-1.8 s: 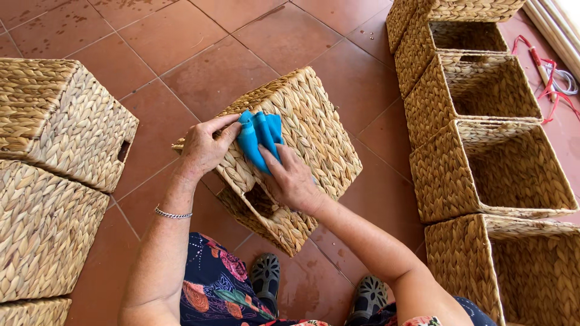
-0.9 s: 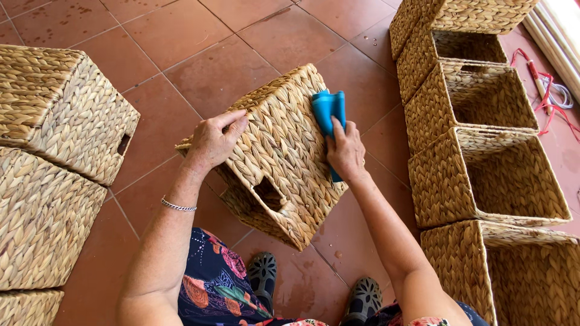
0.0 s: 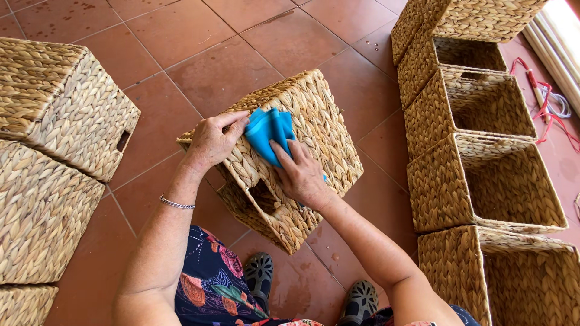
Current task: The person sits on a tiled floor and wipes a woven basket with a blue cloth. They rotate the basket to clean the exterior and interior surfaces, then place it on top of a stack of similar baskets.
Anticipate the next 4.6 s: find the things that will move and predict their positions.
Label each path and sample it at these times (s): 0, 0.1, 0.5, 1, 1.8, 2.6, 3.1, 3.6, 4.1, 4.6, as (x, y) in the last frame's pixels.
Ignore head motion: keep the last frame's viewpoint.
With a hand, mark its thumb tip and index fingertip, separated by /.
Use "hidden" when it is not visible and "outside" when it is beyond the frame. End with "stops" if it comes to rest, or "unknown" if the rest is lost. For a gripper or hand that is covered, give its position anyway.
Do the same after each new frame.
woven basket: (281, 158) (280, 158) (277, 156) (276, 159) (274, 159) stops
blue cloth: (271, 135) (274, 135) (298, 123) (292, 125) (272, 137) (292, 131) (265, 153) (281, 135) (311, 127) (294, 122)
left hand: (248, 121)/(246, 113) (247, 121)/(245, 112) (247, 121)/(244, 113) (246, 122)/(243, 115) (243, 122)/(241, 115) (233, 125)/(233, 117) (230, 127)/(230, 117) (232, 129)/(233, 120) (228, 128)/(228, 118) (235, 130)/(235, 119)
right hand: (283, 167)/(278, 142) (286, 165)/(281, 140) (305, 154)/(301, 130) (298, 157)/(294, 132) (282, 169)/(276, 145) (298, 157)/(297, 136) (285, 174)/(276, 156) (285, 163)/(286, 140) (313, 150)/(314, 128) (296, 151)/(294, 129)

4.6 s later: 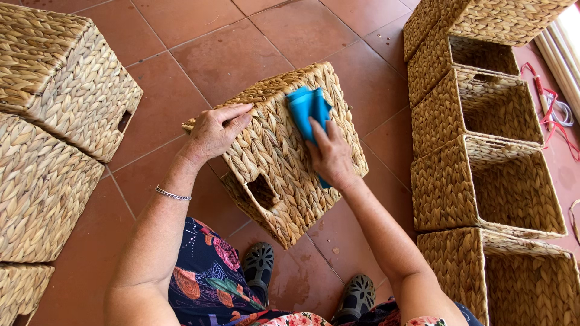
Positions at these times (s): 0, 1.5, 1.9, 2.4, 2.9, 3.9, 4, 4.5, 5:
blue cloth: (310, 114) (287, 123) (287, 123) (280, 136) (327, 128) (331, 125) (331, 124) (330, 126) (347, 124)
left hand: (251, 118)/(250, 107) (251, 121)/(246, 106) (250, 121)/(245, 106) (246, 120)/(242, 106) (247, 129)/(240, 111) stops
right hand: (309, 144)/(310, 121) (297, 157)/(291, 130) (296, 157)/(290, 130) (290, 169)/(282, 146) (321, 153)/(325, 131) (330, 150)/(335, 127) (329, 150)/(335, 127) (325, 153)/(331, 131) (340, 144)/(347, 124)

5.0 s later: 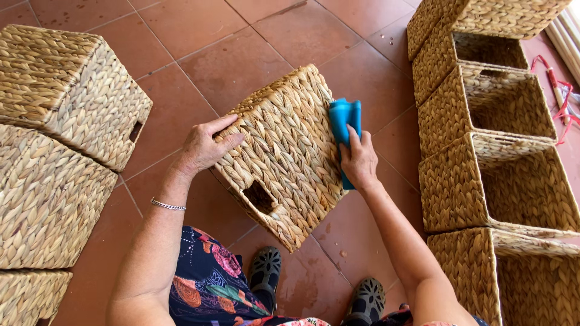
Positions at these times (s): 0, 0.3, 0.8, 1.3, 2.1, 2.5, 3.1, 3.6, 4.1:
blue cloth: (345, 125) (308, 135) (335, 138) (339, 127) (288, 154) (358, 128) (350, 132) (347, 131) (313, 139)
right hand: (340, 145)/(345, 125) (314, 162)/(313, 142) (328, 162)/(333, 142) (332, 150)/(339, 129) (303, 182)/(297, 161) (348, 148)/(356, 129) (339, 156)/(346, 136) (338, 152)/(344, 134) (319, 162)/(316, 145)

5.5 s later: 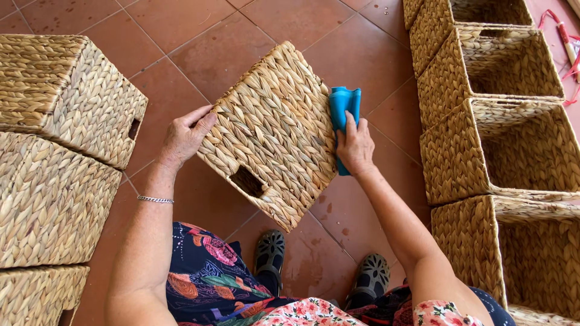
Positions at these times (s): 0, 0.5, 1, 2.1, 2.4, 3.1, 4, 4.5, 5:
woven basket: (275, 136) (270, 132) (271, 135) (273, 132) (272, 131) (280, 136) (277, 147) (296, 147) (292, 112)
blue cloth: (344, 113) (325, 115) (278, 143) (276, 141) (337, 114) (355, 103) (341, 113) (387, 122) (385, 108)
left hand: (214, 115)/(210, 108) (206, 112)/(205, 107) (200, 108)/(204, 107) (198, 106)/(202, 106) (203, 108)/(204, 107) (222, 124)/(219, 114) (195, 148)/(218, 147) (260, 144)/(263, 132) (269, 135)/(268, 123)
right hand: (335, 132)/(342, 111) (328, 143)/(327, 122) (295, 167)/(289, 145) (291, 172)/(284, 146) (335, 137)/(338, 116) (343, 114)/(350, 96) (339, 132)/(346, 111) (387, 120)/(386, 112) (374, 118)/(381, 102)

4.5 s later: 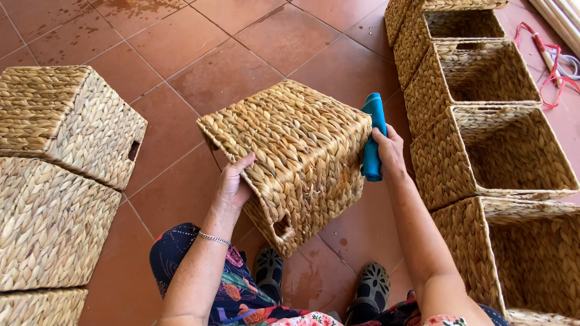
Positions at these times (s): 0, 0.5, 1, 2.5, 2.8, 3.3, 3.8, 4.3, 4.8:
woven basket: (288, 158) (282, 126) (268, 142) (262, 150) stops
blue cloth: (373, 132) (370, 118) (314, 115) (249, 155) (292, 115) (256, 142) (245, 152) (273, 132) (282, 124)
left hand: (252, 157)/(256, 146) (262, 148)/(261, 137) (251, 168)/(249, 163) (201, 153)/(215, 150) (204, 154)/(216, 152) (197, 156)/(214, 151) stops
right hand: (373, 130)/(372, 123) (360, 128)/(366, 113) (313, 137)/(311, 121) (269, 168)/(256, 156) (300, 133)/(293, 120) (276, 155)/(265, 148) (262, 166)/(253, 155) (284, 154)/(275, 137) (293, 141)/(284, 126)

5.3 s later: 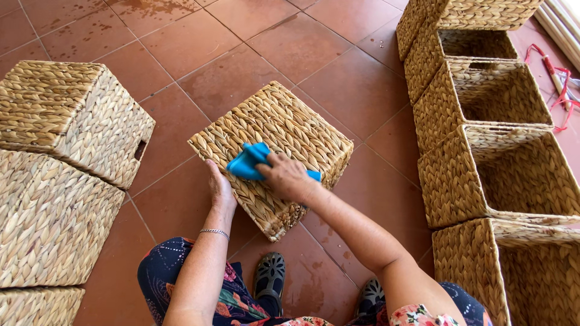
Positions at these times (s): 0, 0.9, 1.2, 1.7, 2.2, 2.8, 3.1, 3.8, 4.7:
blue cloth: (253, 163) (287, 145) (299, 138) (288, 146) (262, 169) (294, 142) (297, 142) (296, 116) (254, 162)
right hand: (274, 180)/(259, 167) (302, 165)/(289, 150) (310, 160)/(303, 143) (299, 171)/(288, 151) (286, 189)/(271, 173) (308, 172)/(297, 147) (315, 162)/(303, 144) (300, 133)/(294, 122) (276, 177)/(260, 166)

